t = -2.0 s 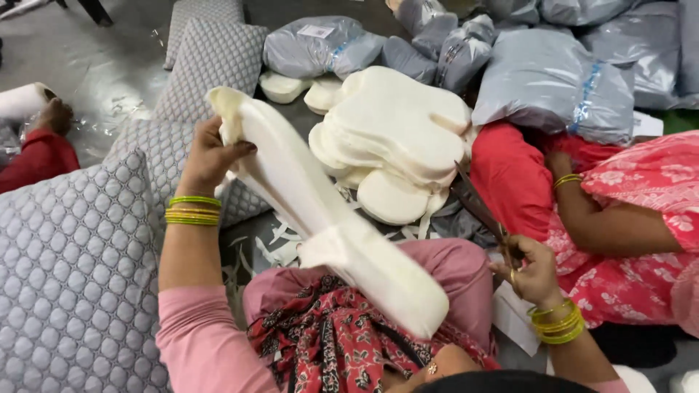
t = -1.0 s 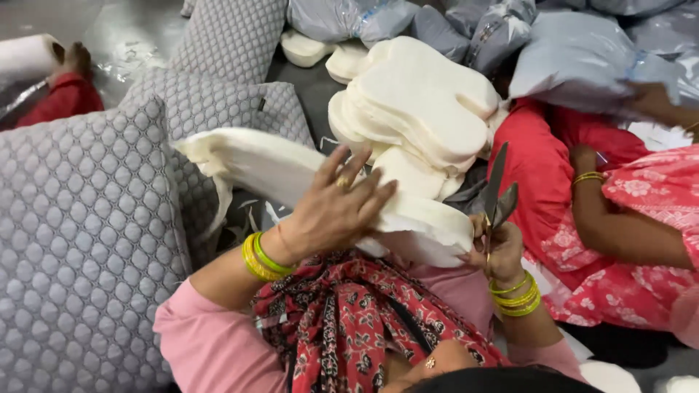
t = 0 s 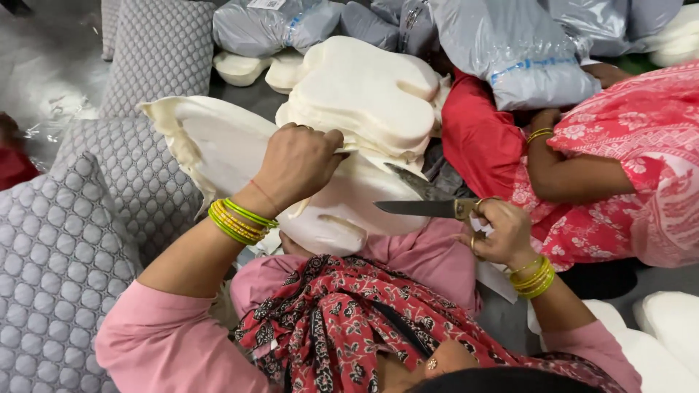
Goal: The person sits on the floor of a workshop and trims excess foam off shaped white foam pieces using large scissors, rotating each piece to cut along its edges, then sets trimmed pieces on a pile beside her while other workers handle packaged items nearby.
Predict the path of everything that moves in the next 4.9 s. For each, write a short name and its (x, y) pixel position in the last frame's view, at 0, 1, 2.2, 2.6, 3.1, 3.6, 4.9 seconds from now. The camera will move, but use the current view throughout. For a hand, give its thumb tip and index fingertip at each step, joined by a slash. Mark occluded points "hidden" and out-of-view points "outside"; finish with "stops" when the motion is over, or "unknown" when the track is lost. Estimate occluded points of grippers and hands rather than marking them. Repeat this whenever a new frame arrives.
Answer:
white contoured foam cushion: (295, 175) (300, 176) (300, 182) (295, 181) (286, 183) (297, 184) (328, 151)
large brass-handled scissors: (453, 207) (460, 190) (434, 176) (418, 171) (404, 175) (402, 173) (443, 184)
left hand: (346, 156)/(327, 152) (348, 150)/(333, 145) (342, 151)/(330, 146) (336, 151)/(326, 144) (324, 152)/(318, 145) (324, 156)/(319, 149) (226, 172)/(210, 152)
right hand: (453, 236)/(479, 216) (473, 223)/(506, 212) (454, 205)/(476, 192) (439, 198)/(460, 185) (431, 198)/(445, 183) (431, 191)/(446, 183) (439, 206)/(443, 210)

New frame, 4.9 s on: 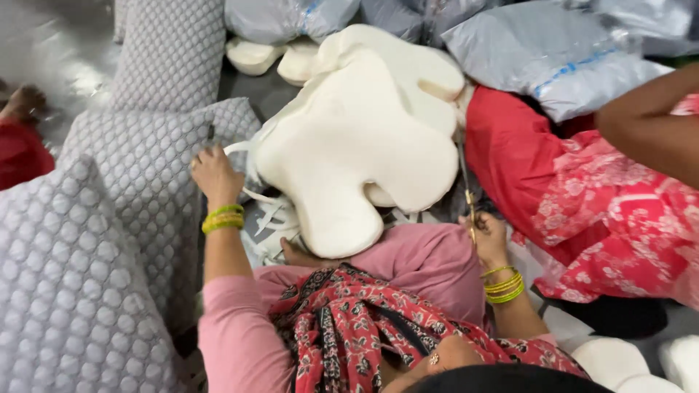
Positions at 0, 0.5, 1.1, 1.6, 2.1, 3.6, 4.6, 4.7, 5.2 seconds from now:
white contoured foam cushion: (352, 153) (355, 148) (345, 154) (331, 139) (332, 148) (289, 157) (280, 168) (279, 170) (273, 169)
large brass-handled scissors: (469, 196) (438, 173) (435, 169) (425, 163) (433, 164) (415, 150) (415, 162) (416, 162) (448, 172)
left hand: (248, 167)/(233, 147) (299, 188)/(293, 189) (277, 185)/(254, 180) (353, 196)/(350, 192) (326, 171)/(349, 166) (281, 194)/(283, 197) (280, 204)/(282, 201) (280, 204)/(282, 201) (279, 208)/(279, 211)
right hand: (462, 219)/(466, 223) (428, 197)/(432, 204) (425, 195)/(429, 206) (416, 187)/(420, 196) (419, 187)/(422, 197) (401, 179)/(408, 173) (402, 192)/(415, 190) (403, 193)/(417, 194) (444, 201)/(455, 199)

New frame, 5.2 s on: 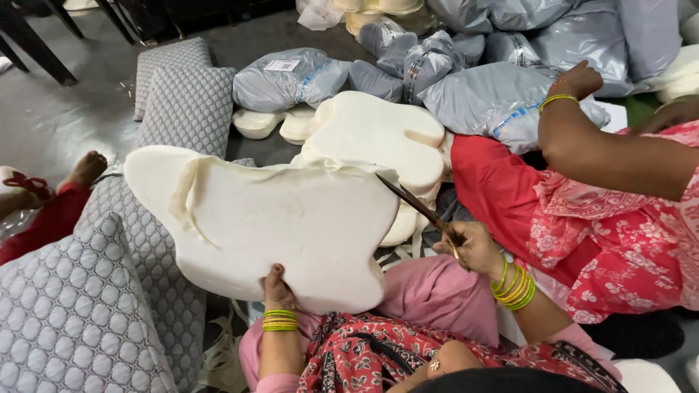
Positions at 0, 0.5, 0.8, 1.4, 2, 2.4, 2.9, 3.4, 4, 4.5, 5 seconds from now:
white contoured foam cushion: (273, 227) (282, 218) (277, 206) (273, 212) (325, 213) (314, 211) (307, 217) (310, 214) (301, 193) (289, 194) (290, 201)
large brass-handled scissors: (437, 221) (449, 221) (451, 223) (444, 214) (465, 220) (437, 180) (392, 144) (387, 147) (434, 153) (451, 243) (433, 241)
left hand: (279, 265)/(279, 267) (280, 256)/(282, 259) (273, 251)/(276, 250) (274, 258)/(274, 249) (311, 229)/(308, 230) (312, 226)/(307, 226) (305, 231)/(304, 233) (301, 233)/(302, 232) (293, 243)/(286, 232) (279, 243)/(278, 234) (277, 250)/(277, 240)
right hand: (436, 248)/(447, 245) (453, 251)/(465, 244) (455, 251)/(474, 245) (446, 241)/(467, 231) (456, 232)/(470, 238) (430, 206)/(441, 204) (391, 167)/(402, 163) (389, 174)/(400, 169) (426, 181)/(434, 179) (447, 274)/(450, 269) (425, 272)/(433, 258)

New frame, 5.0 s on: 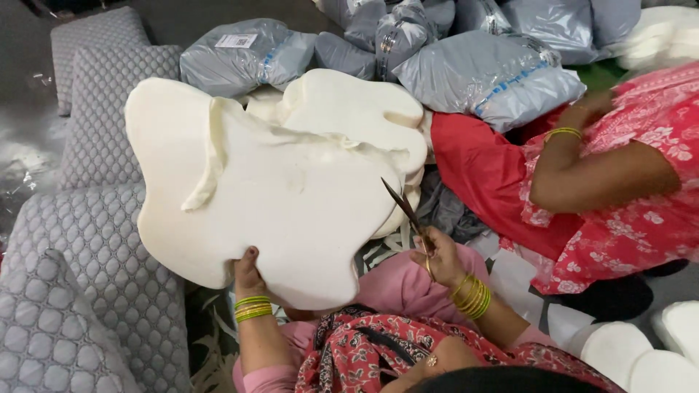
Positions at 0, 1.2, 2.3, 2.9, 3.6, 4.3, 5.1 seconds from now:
white contoured foam cushion: (262, 194) (263, 201) (278, 199) stops
large brass-handled scissors: (416, 224) (426, 238) (436, 229) (439, 229) (451, 225) (448, 221) (449, 216)
left hand: (254, 248)/(252, 236) (250, 247)/(253, 245) (264, 251)/(261, 241) (267, 247)/(262, 235) (268, 253)/(262, 239) (270, 254)/(264, 238) (274, 254)/(263, 231)
right hand: (410, 255)/(417, 240) (431, 265)/(424, 260) (430, 263)/(440, 245) (436, 264)/(445, 246) (455, 257)/(473, 251) (451, 254)/(475, 245) (450, 245)/(472, 239)

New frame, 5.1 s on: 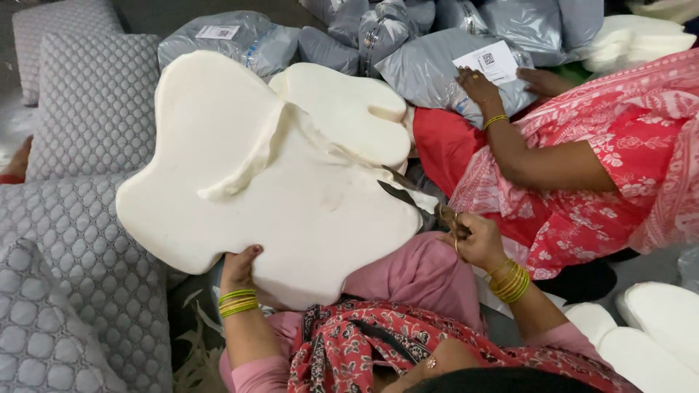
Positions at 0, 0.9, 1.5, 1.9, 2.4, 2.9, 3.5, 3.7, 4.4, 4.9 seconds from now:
white contoured foam cushion: (262, 188) (266, 186) (268, 186) (268, 187) (274, 185) (280, 188) (283, 188) (281, 188) (291, 188) (289, 190)
large brass-handled scissors: (437, 210) (436, 217) (439, 214) (436, 218) (439, 219) (436, 220) (432, 219) (430, 214) (431, 219) (427, 222)
left hand: (259, 249)/(247, 225) (263, 245)/(252, 225) (263, 247)/(253, 226) (265, 251)/(256, 228) (266, 251)/(258, 229) (272, 251)/(260, 228) (277, 252)/(273, 236) (277, 255)/(274, 241) (283, 256)/(277, 237) (285, 254)/(283, 240)
right hand: (438, 238)/(459, 232) (440, 246)/(451, 241) (440, 239)/(460, 236) (439, 244)/(450, 227) (440, 239)/(450, 228) (436, 246)/(456, 235) (437, 251)/(439, 227) (437, 247)/(439, 224) (439, 254)/(446, 234) (427, 255)/(435, 242)

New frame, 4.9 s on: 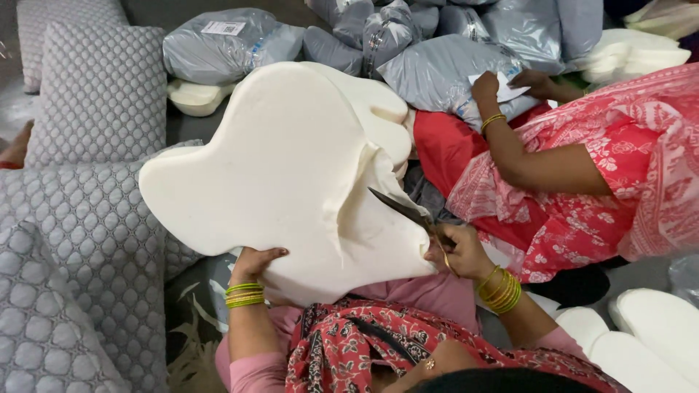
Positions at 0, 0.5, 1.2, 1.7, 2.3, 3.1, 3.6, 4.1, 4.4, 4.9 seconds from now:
large brass-handled scissors: (427, 224) (417, 230) (405, 228) (415, 223) (416, 227) (405, 224) (409, 218) stops
left hand: (283, 252)/(281, 237) (283, 255)/(280, 234) (282, 251)/(280, 232) (279, 254)/(279, 235) (281, 252)/(278, 233) (287, 246)/(283, 226) stops
right hand: (426, 257)/(434, 244) (412, 257)/(424, 249) (403, 254)/(414, 252) (409, 255)/(423, 240) (412, 260)/(414, 238) (393, 260)/(405, 227) (396, 253)/(409, 223) (394, 256)/(411, 221) (390, 252)/(407, 222) (392, 242)/(417, 233)

